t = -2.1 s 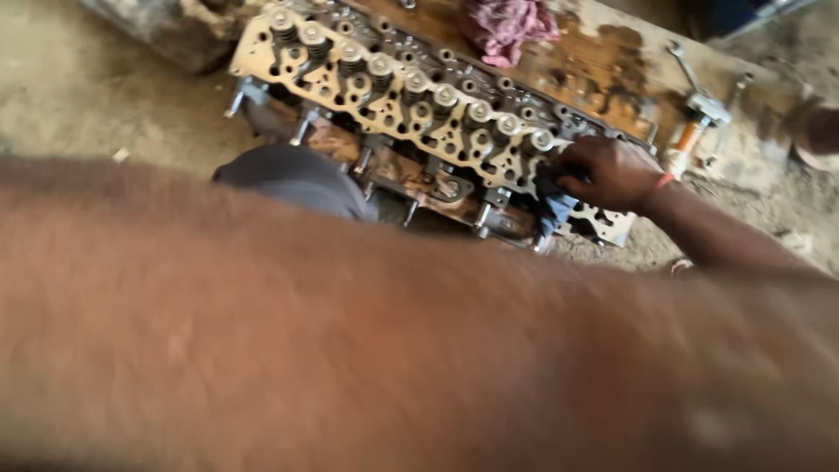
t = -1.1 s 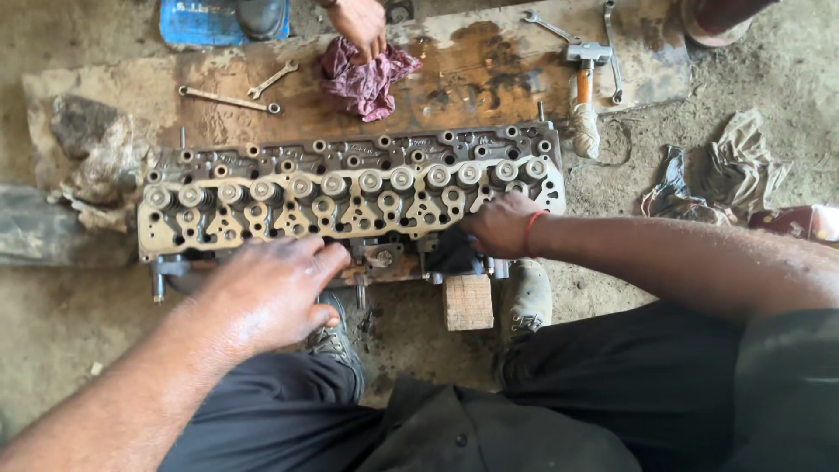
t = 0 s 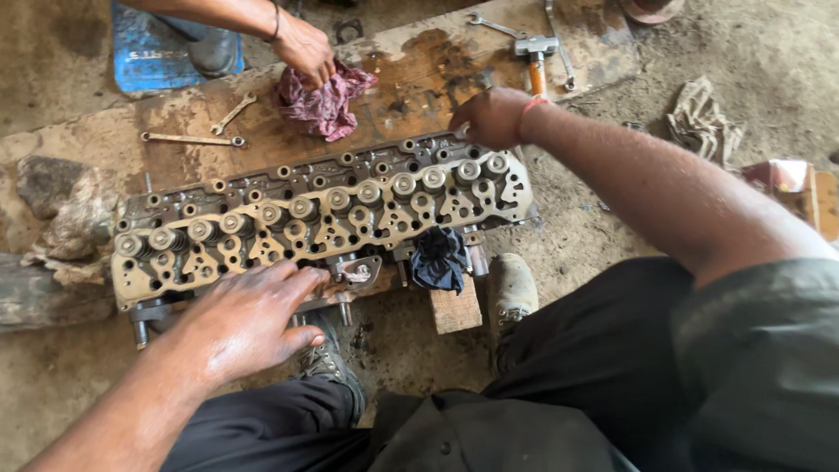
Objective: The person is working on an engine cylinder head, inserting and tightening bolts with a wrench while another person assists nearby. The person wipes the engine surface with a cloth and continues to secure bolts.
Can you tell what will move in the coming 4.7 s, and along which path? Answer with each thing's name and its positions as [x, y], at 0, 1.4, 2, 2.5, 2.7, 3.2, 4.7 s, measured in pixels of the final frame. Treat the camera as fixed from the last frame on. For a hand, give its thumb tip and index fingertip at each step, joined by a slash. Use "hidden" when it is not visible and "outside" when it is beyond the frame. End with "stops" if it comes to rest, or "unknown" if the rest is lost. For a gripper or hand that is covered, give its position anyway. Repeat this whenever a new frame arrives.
left hand: [317, 343]/[318, 274] [320, 327]/[320, 262] [324, 323]/[321, 260] [326, 318]/[324, 257] [326, 305]/[329, 246] [316, 297]/[315, 235] [312, 303]/[314, 247]
right hand: [469, 136]/[447, 129] [510, 162]/[473, 147] [509, 160]/[472, 144] [487, 147]/[470, 125] [458, 30]/[463, 19] outside [503, 198]/[509, 203]

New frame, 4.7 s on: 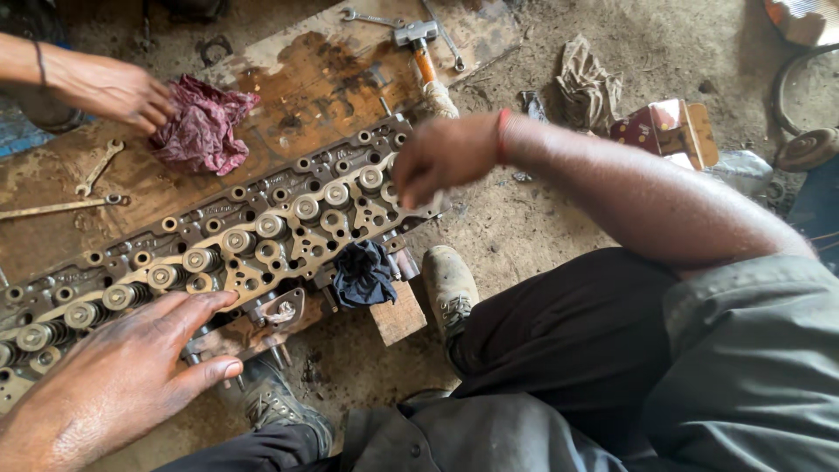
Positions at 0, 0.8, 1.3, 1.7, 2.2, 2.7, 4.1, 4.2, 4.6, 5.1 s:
round black metal pan: hidden [497, 84] [501, 105] [510, 162] stops
steel stud bolt: hidden hidden hidden hidden hidden hidden [517, 122] [514, 139] [436, 137] [376, 130]
left hand: [227, 365]/[218, 302] [190, 391]/[182, 324] [192, 385]/[183, 323] [184, 383]/[178, 324] [203, 369]/[197, 312] [271, 271]/[223, 245] [285, 263]/[238, 239] [287, 261]/[238, 237] stops
right hand: [405, 203]/[415, 205] [506, 169]/[509, 148] [498, 178]/[501, 182] [487, 254]/[476, 243] [496, 244]/[497, 226] [522, 159]/[520, 155] [532, 117]/[527, 114] [517, 123]/[518, 120] [441, 137]/[438, 132] [385, 134]/[382, 135]

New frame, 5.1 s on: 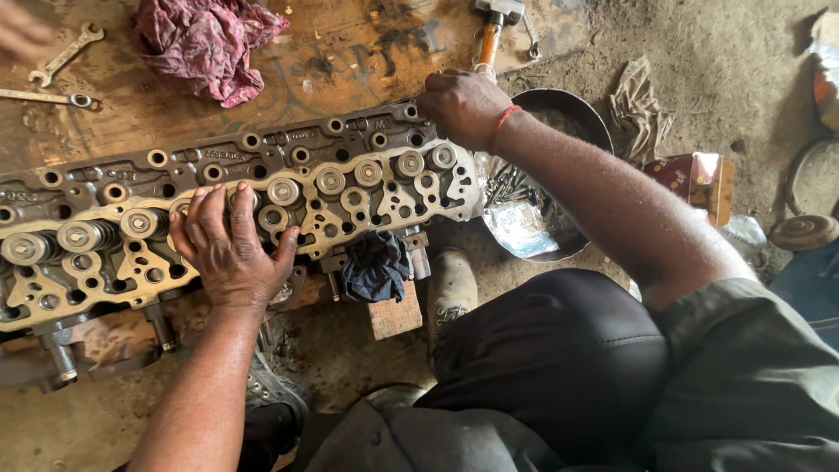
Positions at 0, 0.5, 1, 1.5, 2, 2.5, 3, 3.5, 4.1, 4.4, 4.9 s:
steel stud bolt: hidden hidden hidden hidden hidden hidden hidden [459, 81] [361, 126] hidden hidden
right hand: [431, 113]/[426, 113] [433, 101]/[436, 100] [432, 109]/[438, 104] [422, 111]/[437, 93] [422, 100]/[436, 97] [522, 118]/[526, 115] [508, 167]/[505, 154] [464, 81]/[458, 53] [368, 118]/[366, 119] [365, 118]/[360, 115] [354, 128]/[359, 112]

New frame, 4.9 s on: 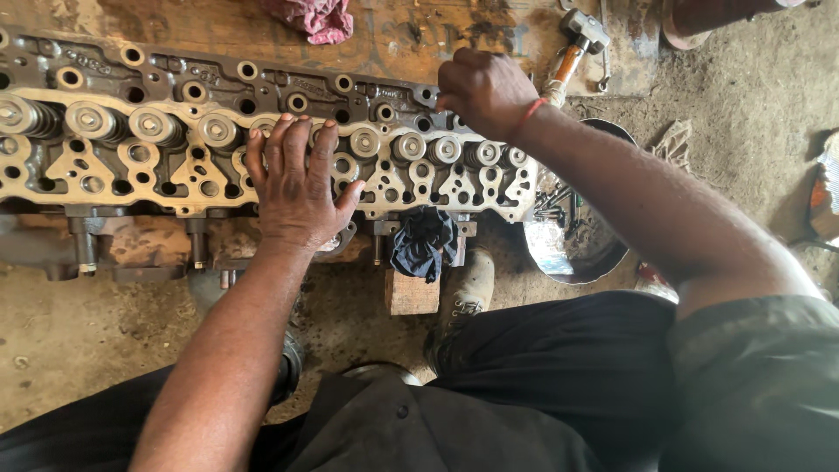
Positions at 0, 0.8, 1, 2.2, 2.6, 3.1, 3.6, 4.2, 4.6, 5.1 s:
dark blue cloth: [425, 243] [425, 243] [425, 243] [425, 243] [425, 243] [425, 243] [425, 243] [413, 249] [402, 212] [439, 109]
right hand: [439, 102]/[449, 88] [438, 92]/[457, 86] [435, 90]/[463, 96] [433, 89]/[450, 81] [430, 81]/[450, 89] [419, 88]/[432, 104] [418, 82]/[431, 95] [440, 283]/[395, 254] [436, 203]/[435, 201] [446, 112]/[461, 90]

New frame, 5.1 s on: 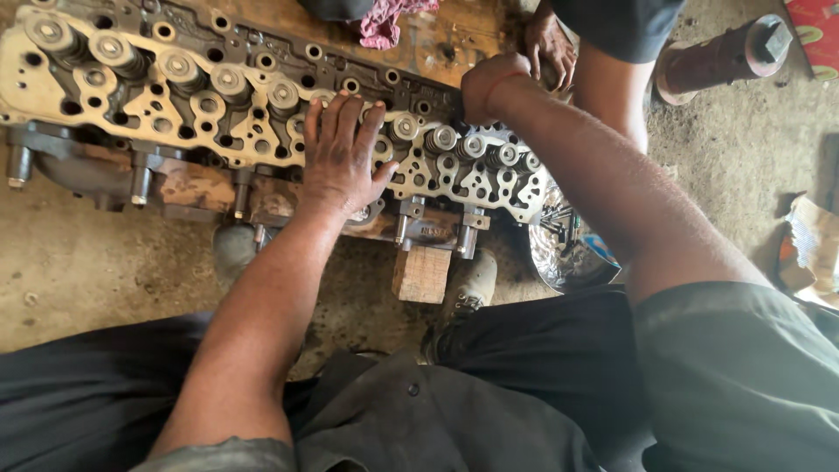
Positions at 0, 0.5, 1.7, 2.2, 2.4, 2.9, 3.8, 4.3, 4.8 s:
dark blue cloth: [467, 115] [461, 108] [415, 215] [456, 223] stops
left hand: [394, 168]/[377, 103] [394, 170]/[379, 103] [383, 163]/[370, 110] [350, 163]/[348, 113] [343, 166]/[342, 118] [337, 172]/[337, 119] [346, 166]/[338, 117] stops
right hand: [472, 120]/[487, 103] [456, 115]/[469, 105] [451, 273]/[422, 222] [668, 190]/[659, 176] [613, 247]/[614, 241] [562, 237]/[568, 228] [558, 205]/[572, 205] [561, 221]/[565, 208] [569, 190]/[566, 174]

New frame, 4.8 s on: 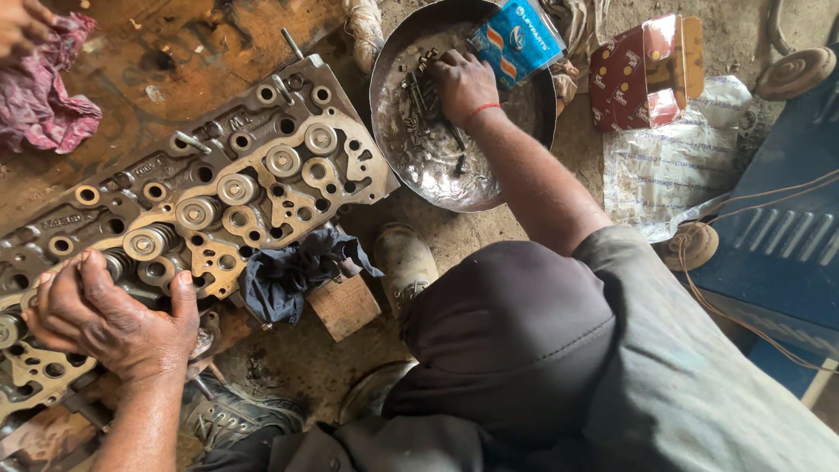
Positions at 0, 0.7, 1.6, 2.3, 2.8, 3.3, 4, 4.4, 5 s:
handful of steel bolts: hidden hidden [533, 4] [487, 105] outside outside outside outside hidden
left hand: [172, 291]/[102, 270] [171, 290]/[104, 268] [171, 284]/[101, 265] [152, 262]/[94, 240] outside outside outside outside outside
right hand: [438, 76]/[422, 59] [470, 86]/[472, 51] [542, 25]/[532, 14] [491, 120]/[470, 95] outside outside outside outside [108, 160]/[118, 156]

